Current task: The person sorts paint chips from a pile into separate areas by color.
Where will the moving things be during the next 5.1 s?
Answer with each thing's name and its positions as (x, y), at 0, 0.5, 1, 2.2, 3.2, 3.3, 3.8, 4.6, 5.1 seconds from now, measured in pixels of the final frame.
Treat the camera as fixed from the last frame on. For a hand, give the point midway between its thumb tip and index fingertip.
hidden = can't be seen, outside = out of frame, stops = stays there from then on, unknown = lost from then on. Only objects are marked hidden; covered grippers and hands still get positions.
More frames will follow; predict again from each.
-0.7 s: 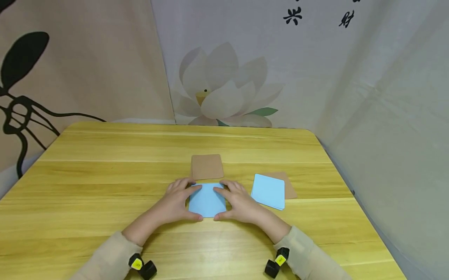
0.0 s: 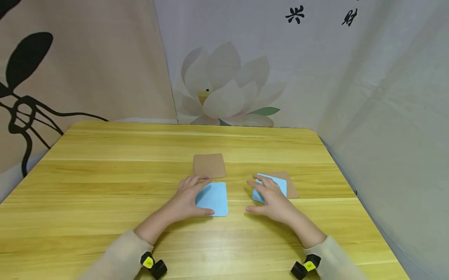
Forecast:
light blue paint chip: (270, 191) (270, 191) (270, 191) (270, 190) (261, 190) (257, 190) (235, 193) (208, 197) (209, 199)
left hand: (210, 195) (235, 192) (252, 188) (260, 190) (250, 189) (247, 190) (224, 194) (198, 200) (197, 202)
right hand: (242, 194) (261, 192) (272, 191) (274, 194) (265, 194) (261, 194) (239, 196) (213, 200) (213, 202)

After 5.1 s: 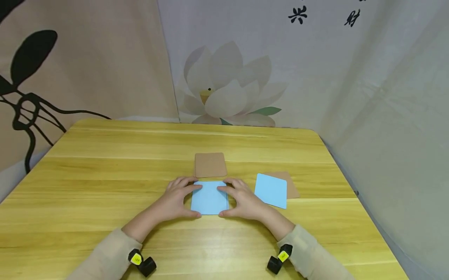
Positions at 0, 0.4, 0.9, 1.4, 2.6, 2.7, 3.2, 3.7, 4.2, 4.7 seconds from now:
light blue paint chip: (271, 191) (271, 191) (271, 191) (271, 191) (272, 190) (272, 190) (271, 191) (261, 191) (238, 193) (220, 197)
left hand: (199, 200) (199, 198) (210, 196) (240, 194) (263, 189) (264, 190) (264, 192) (254, 192) (233, 195) (214, 199)
right hand: (214, 200) (216, 200) (236, 196) (257, 192) (272, 192) (272, 192) (271, 193) (261, 194) (240, 196) (221, 198)

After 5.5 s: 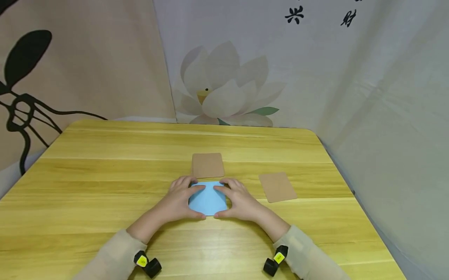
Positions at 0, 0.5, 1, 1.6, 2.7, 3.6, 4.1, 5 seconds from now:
left hand: (202, 201) (206, 200) (226, 200) (259, 201) (268, 189) stops
right hand: (210, 200) (217, 199) (244, 194) (265, 190) unknown

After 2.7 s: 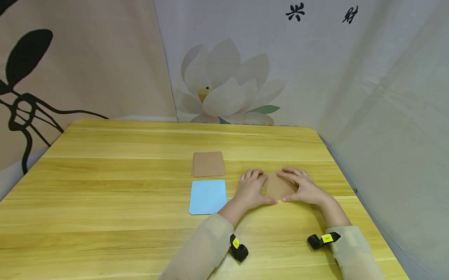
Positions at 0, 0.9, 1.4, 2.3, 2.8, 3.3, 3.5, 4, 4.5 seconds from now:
brown paint chip: (279, 186) (279, 188) (278, 189) (276, 189) (260, 183) (232, 173) (222, 168) (211, 164) (208, 164)
left hand: (268, 188) (269, 189) (268, 189) (267, 189) (250, 183) (222, 173) (213, 169) (202, 164) (199, 164)

